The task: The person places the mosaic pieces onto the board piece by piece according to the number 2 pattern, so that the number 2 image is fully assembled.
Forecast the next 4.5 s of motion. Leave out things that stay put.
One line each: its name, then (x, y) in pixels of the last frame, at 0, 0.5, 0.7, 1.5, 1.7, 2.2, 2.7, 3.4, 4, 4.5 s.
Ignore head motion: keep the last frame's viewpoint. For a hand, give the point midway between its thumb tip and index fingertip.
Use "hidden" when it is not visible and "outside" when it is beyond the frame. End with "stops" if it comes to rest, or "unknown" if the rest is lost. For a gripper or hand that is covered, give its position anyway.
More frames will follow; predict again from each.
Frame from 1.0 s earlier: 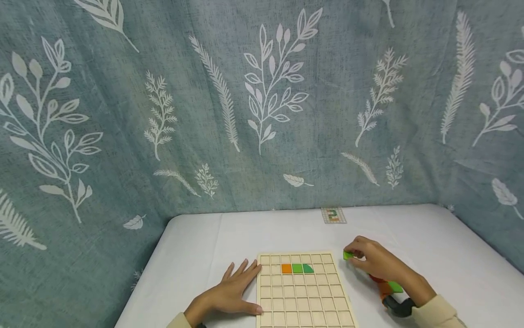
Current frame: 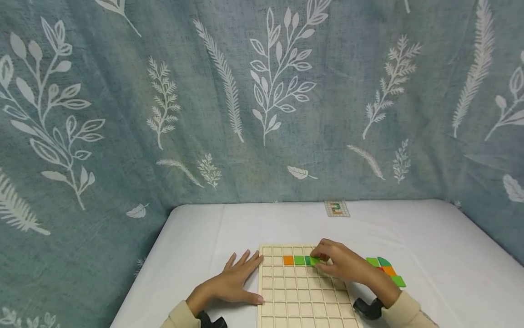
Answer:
light green square tile: (314, 261) (312, 267) stops
right hand: (317, 259) (314, 265) (313, 268) (315, 270) (315, 270) (315, 269) (334, 263) (381, 255) stops

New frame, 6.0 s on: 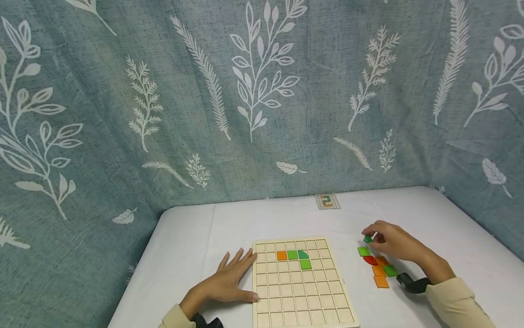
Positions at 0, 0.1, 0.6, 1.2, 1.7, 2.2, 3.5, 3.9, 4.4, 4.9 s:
dark green quarter-circle tile: (368, 240) (367, 239) (347, 245) (324, 260) (318, 264) (313, 269) (305, 275) stops
right hand: (368, 239) (367, 238) (348, 243) (327, 258) (320, 260) (314, 268) (310, 273) (309, 273) (312, 271) (327, 256)

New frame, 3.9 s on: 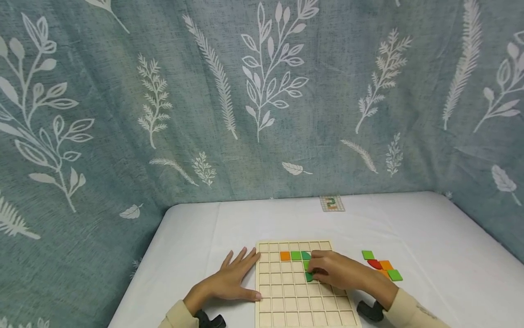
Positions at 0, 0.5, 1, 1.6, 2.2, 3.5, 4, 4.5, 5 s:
light green square tile: (368, 254) (368, 254) (368, 254) (368, 254) (368, 255) (367, 254) (365, 248) (351, 245) (336, 248)
right hand: (313, 274) (316, 273) (331, 258) (370, 247) (370, 253) (366, 253) (364, 249) (352, 244) (337, 247)

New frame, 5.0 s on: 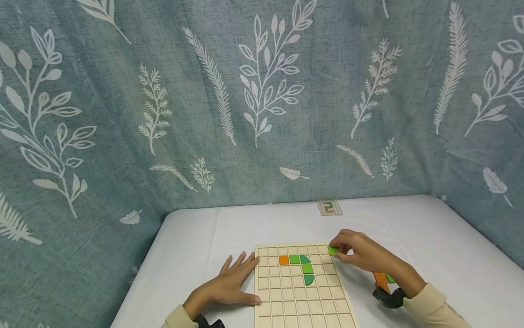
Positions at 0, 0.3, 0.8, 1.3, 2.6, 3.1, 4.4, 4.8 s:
light green square tile: (333, 251) (322, 255) (306, 261) (297, 274) (298, 280) stops
right hand: (334, 249) (324, 253) (307, 260) (299, 272) (299, 279) (299, 280) (307, 267) (348, 257)

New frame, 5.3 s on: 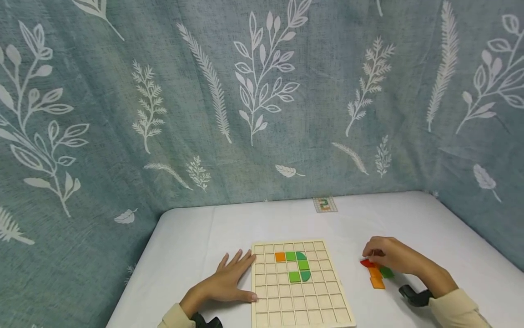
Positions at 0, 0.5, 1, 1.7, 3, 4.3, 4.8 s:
red quarter-circle tile: (368, 263) (365, 264) (360, 259) (359, 261) (346, 255) (290, 263) (284, 271)
right hand: (368, 256) (366, 261) (360, 260) (360, 260) (347, 254) (295, 265) (288, 271)

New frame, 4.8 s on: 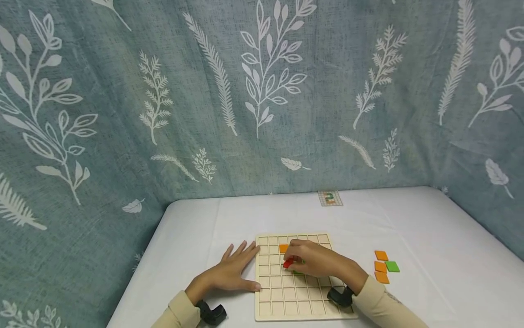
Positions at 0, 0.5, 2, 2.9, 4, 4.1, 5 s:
right hand: (292, 263) (290, 268) (290, 271) (296, 265) (395, 261) (394, 263) (391, 265)

